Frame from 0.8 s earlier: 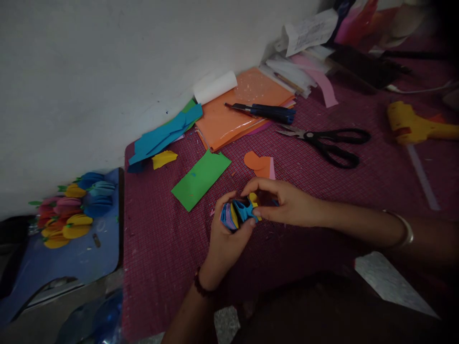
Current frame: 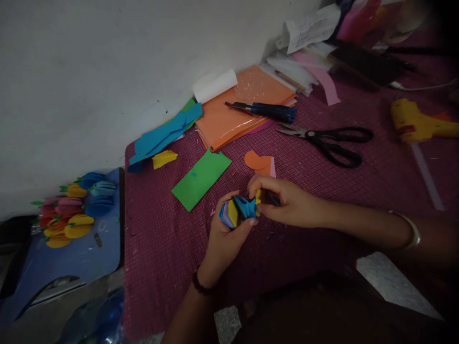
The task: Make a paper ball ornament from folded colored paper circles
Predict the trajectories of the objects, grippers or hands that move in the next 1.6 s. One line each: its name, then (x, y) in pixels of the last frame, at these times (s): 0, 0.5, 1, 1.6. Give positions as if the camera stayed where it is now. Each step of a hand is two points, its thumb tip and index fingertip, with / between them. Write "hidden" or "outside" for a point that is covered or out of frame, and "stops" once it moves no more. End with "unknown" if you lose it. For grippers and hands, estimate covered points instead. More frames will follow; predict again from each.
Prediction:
folded yellow paper circle: (258, 199) (259, 198) (263, 202) (269, 198)
left hand: (256, 218)/(238, 195) (256, 217)/(243, 196) (261, 218)/(248, 197) (249, 212)/(239, 198)
right hand: (258, 209)/(252, 202) (257, 207)/(255, 203) (253, 213)/(256, 211) (259, 203)/(263, 203)

